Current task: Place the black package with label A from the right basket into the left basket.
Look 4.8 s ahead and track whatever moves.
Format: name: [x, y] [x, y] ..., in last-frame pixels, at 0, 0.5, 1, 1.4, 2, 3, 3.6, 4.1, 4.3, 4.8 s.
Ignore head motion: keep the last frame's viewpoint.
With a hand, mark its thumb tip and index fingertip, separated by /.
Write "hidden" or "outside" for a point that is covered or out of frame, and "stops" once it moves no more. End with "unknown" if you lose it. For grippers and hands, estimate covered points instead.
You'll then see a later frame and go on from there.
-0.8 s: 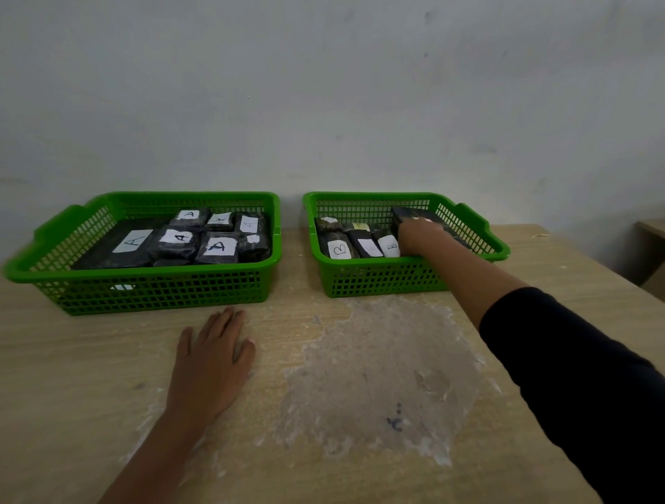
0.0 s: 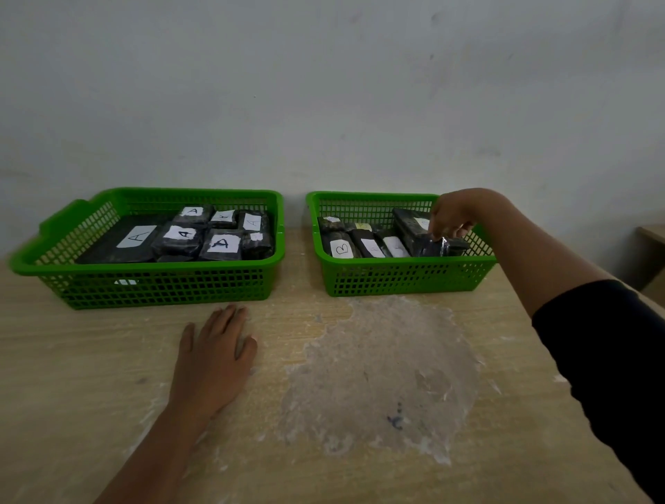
small black package with white label A: [441, 245] [395, 232] [349, 234] [319, 225] [115, 250] [67, 259] [77, 261] stops
right hand: [438, 237]/[440, 237] [414, 222]/[389, 214] [367, 234]/[348, 216] [341, 231]/[321, 212] [127, 265]/[132, 238] [97, 259]/[97, 260] [380, 221]/[386, 226] [380, 255]/[370, 240] [394, 244]/[386, 240] [382, 245]/[365, 244]

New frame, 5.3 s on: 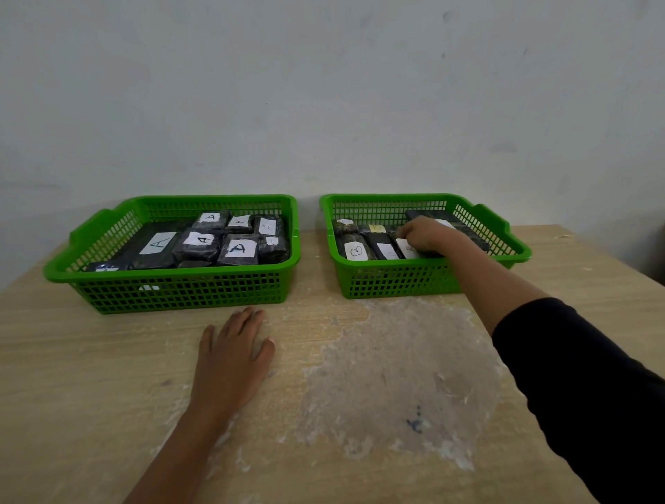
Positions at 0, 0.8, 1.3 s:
right hand: [417, 234]/[396, 236] [428, 242]/[419, 232] [407, 232]/[403, 236]

